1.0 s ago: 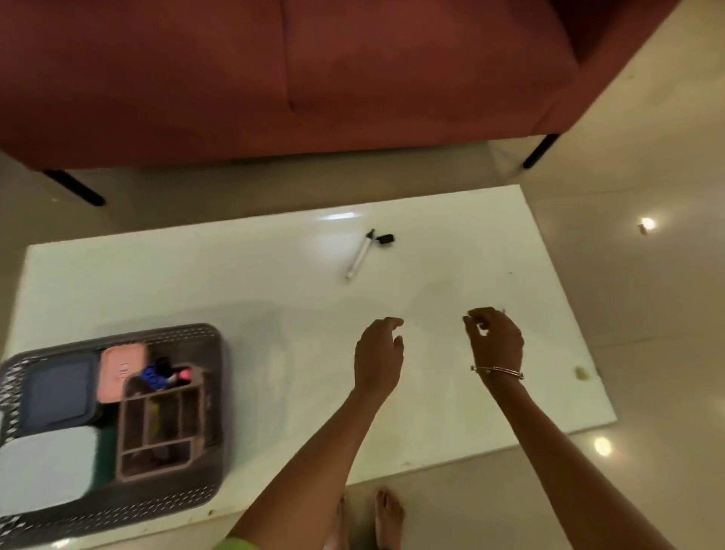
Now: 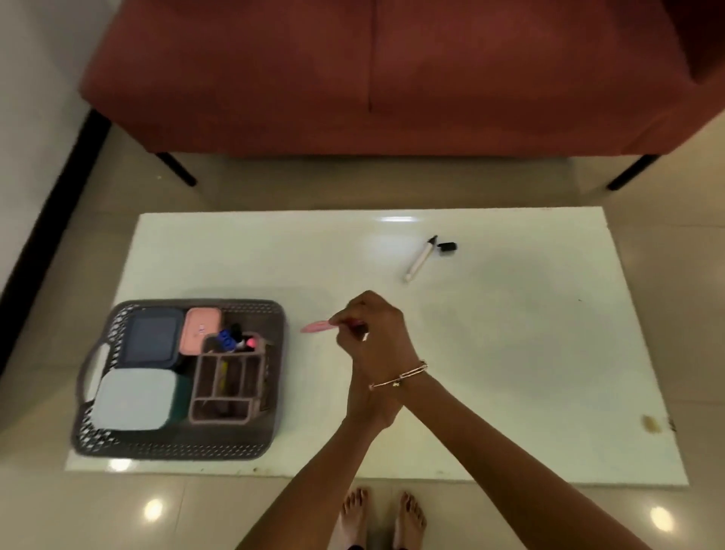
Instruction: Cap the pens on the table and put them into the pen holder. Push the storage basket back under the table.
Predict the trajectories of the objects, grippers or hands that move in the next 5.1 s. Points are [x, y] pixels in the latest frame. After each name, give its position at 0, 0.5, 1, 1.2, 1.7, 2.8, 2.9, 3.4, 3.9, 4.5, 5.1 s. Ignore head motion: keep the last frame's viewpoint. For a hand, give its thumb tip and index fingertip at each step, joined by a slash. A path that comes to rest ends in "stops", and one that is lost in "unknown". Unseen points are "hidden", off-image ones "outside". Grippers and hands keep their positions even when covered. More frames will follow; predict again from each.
pink pen: [322, 325] [251, 370] [259, 360] stops
white marker: [420, 260] [420, 260] [420, 260] [420, 260] [429, 262] [387, 296] [383, 302] [242, 335] hidden hidden [251, 386]
black marker cap: [447, 246] [447, 246] [447, 246] [444, 245] [459, 247] [425, 297] [422, 300] [270, 317] hidden hidden [254, 363]
right hand: [344, 329]/[331, 321] [246, 363]/[244, 357] [339, 275]/[337, 259] [430, 242]/[431, 230] [455, 251]/[456, 245] [421, 297]/[408, 294] [401, 302]/[391, 299] [245, 323]/[239, 315] [244, 376]/[240, 368] [225, 335]/[228, 305] [263, 373]/[277, 375]

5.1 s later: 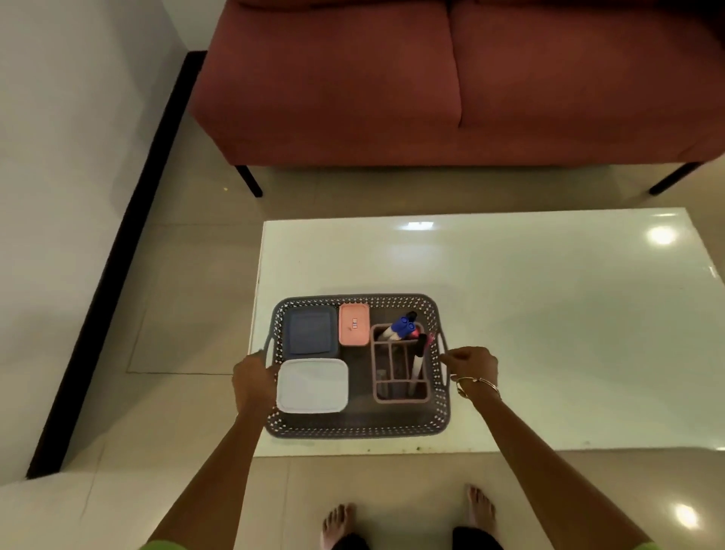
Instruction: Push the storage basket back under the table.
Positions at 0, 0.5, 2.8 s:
gray perforated storage basket: [357, 365] [362, 377] [364, 426]
left hand: [275, 369]/[264, 366] [268, 375]/[269, 373] [311, 426]/[305, 423]
right hand: [439, 357]/[446, 359] [451, 381]/[448, 377] [408, 424]/[414, 428]

